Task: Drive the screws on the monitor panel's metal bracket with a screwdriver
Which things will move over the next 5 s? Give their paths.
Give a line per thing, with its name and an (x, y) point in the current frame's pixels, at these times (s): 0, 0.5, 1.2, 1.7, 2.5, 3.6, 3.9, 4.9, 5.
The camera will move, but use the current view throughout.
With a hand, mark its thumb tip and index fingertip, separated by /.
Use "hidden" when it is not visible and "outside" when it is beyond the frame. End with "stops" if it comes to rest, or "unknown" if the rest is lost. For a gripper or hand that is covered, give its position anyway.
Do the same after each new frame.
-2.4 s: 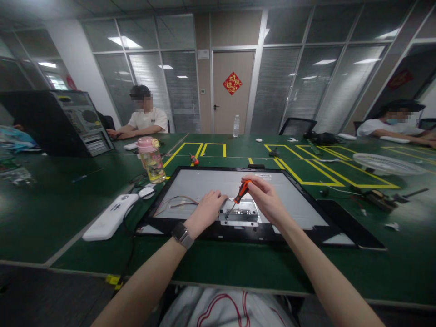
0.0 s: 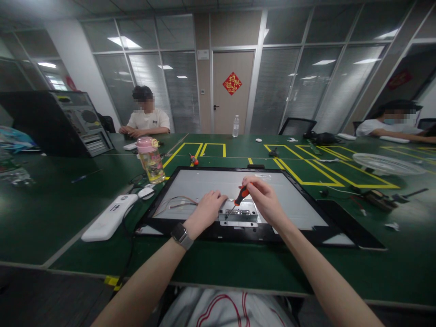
right hand: (247, 184)/(244, 187) (247, 183)/(241, 179) (249, 183)/(241, 180) (250, 181)/(241, 174) (247, 184)/(242, 171) (249, 182)/(244, 175) (247, 186)/(243, 184) (249, 181)/(240, 173) (248, 182)/(241, 172)

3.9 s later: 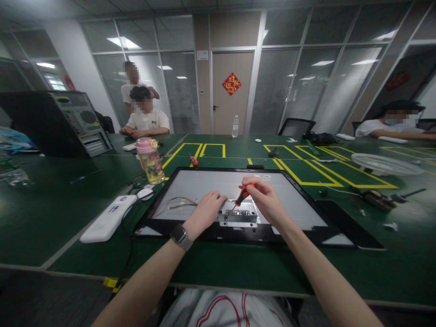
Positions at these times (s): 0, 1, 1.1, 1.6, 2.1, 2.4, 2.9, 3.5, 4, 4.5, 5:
right hand: (247, 187)/(243, 185) (248, 182)/(240, 173) (248, 183)/(240, 172) (246, 184)/(244, 187) (246, 186)/(242, 184) (251, 181)/(243, 176) (245, 184)/(241, 181) (245, 184)/(241, 181) (245, 184)/(244, 180) (243, 186)/(255, 188) (247, 181)/(243, 176)

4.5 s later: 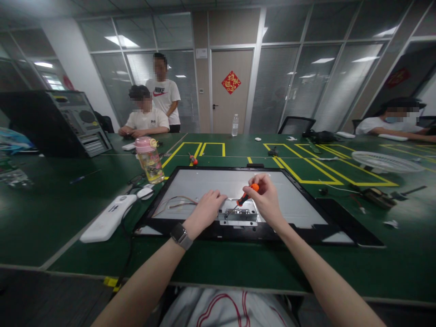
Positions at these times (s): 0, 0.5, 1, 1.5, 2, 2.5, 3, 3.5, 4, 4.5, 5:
orange and black screwdriver: (244, 197) (240, 194) (240, 193) (239, 194) (242, 194) (239, 195) (241, 194) (258, 187) (251, 191) (253, 191) (256, 191)
right hand: (242, 185)/(255, 187) (247, 180)/(242, 175) (251, 179)/(243, 174) (248, 180)/(242, 174) (244, 184)/(242, 178) (242, 186)/(238, 176) (242, 187)/(239, 172) (253, 178)/(260, 166) (244, 184)/(246, 173) (247, 183)/(249, 173) (262, 173)/(255, 175)

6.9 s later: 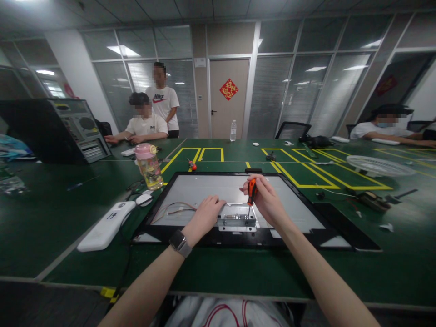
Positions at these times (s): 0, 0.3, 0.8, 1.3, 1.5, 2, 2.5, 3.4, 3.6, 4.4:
right hand: (256, 179)/(249, 180) (252, 180)/(246, 180) (250, 182)/(246, 177) (249, 184)/(243, 182) (250, 183)/(245, 184) (251, 183)/(249, 183) (250, 184)/(250, 184) (257, 180)/(249, 180) (252, 183)/(250, 185) (246, 188)/(240, 179)

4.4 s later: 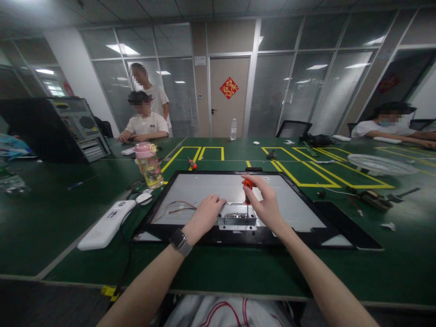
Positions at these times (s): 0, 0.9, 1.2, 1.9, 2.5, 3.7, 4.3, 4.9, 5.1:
right hand: (246, 187)/(241, 178) (252, 185)/(247, 179) (255, 185)/(248, 178) (253, 185)/(248, 178) (251, 184)/(248, 179) (254, 181)/(250, 184) (253, 181)/(250, 181) (258, 178)/(249, 180) (255, 179)/(251, 182)

